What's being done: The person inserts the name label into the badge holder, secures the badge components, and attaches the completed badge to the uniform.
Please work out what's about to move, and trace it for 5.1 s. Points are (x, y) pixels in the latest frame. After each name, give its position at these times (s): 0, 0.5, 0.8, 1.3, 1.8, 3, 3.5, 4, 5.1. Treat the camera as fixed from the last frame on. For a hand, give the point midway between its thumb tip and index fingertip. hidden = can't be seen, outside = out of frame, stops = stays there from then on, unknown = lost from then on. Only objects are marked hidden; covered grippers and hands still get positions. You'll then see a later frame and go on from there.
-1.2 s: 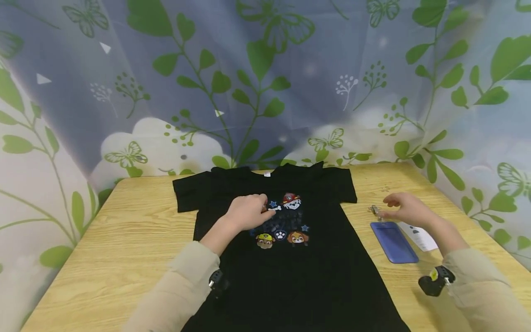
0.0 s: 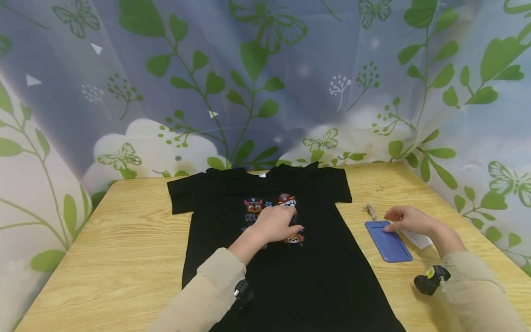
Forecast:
blue badge holder: (388, 241) (388, 241) (389, 242) (390, 243) (392, 238) (379, 226) (364, 224) (356, 224) (319, 217)
metal badge clip: (370, 211) (370, 211) (370, 211) (376, 214) (380, 213) (384, 192) hidden hidden hidden
left hand: (297, 219) (312, 222) (321, 225) (325, 227) (336, 226) (350, 213) (345, 203) (338, 199) (310, 191)
right hand: (377, 220) (376, 224) (378, 226) (382, 228) (386, 223) (375, 203) (358, 201) (350, 200) (323, 192)

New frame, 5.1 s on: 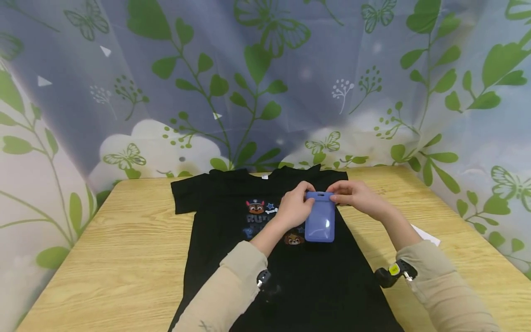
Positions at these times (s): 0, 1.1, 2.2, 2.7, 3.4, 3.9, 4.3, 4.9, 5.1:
blue badge holder: (320, 218) (291, 215) (280, 214) (274, 206) (263, 202) (264, 209) (264, 211) (267, 214) (262, 214)
left hand: (312, 193) (288, 192) (275, 192) (274, 186) (267, 183) (269, 189) stops
right hand: (325, 194) (298, 191) (280, 186) (274, 180) (277, 167) (273, 177) (274, 187) stops

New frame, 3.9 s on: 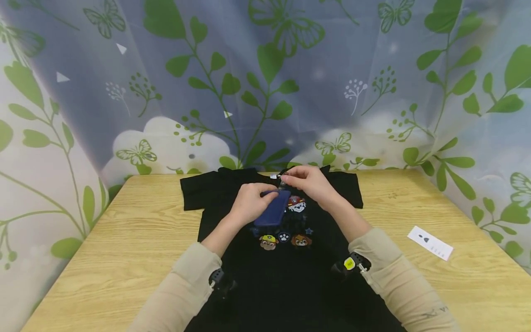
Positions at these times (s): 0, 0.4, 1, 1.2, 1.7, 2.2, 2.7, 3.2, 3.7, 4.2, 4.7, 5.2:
right hand: (283, 177) (283, 187) (285, 190) (284, 188) (279, 181) stops

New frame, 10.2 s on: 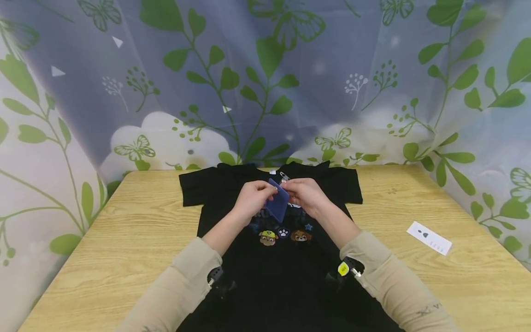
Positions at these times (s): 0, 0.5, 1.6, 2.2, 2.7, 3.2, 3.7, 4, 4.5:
blue badge holder: (277, 201) (276, 202) (269, 204) (269, 208) (271, 212) stops
metal badge clip: (285, 177) (287, 176) (286, 174) (286, 175) (286, 179) (288, 184) (290, 187) (303, 188) (336, 192)
right hand: (281, 184) (279, 186) (279, 186) (280, 188) (281, 190) (285, 190) (289, 192) (300, 192) (330, 197)

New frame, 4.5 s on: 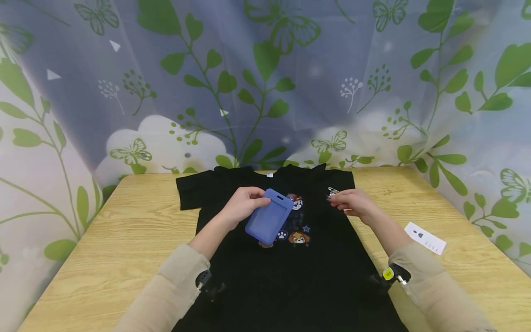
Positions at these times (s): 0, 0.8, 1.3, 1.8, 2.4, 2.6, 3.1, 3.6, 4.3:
metal badge clip: (333, 194) (362, 215) stops
left hand: (270, 199) (270, 200) (273, 203) (272, 202) (274, 202) (274, 202) (275, 202) (277, 203) (266, 213)
right hand: (327, 198) (356, 217) (360, 222) (348, 210) (311, 205) (300, 207) (291, 209) (290, 207) (294, 201)

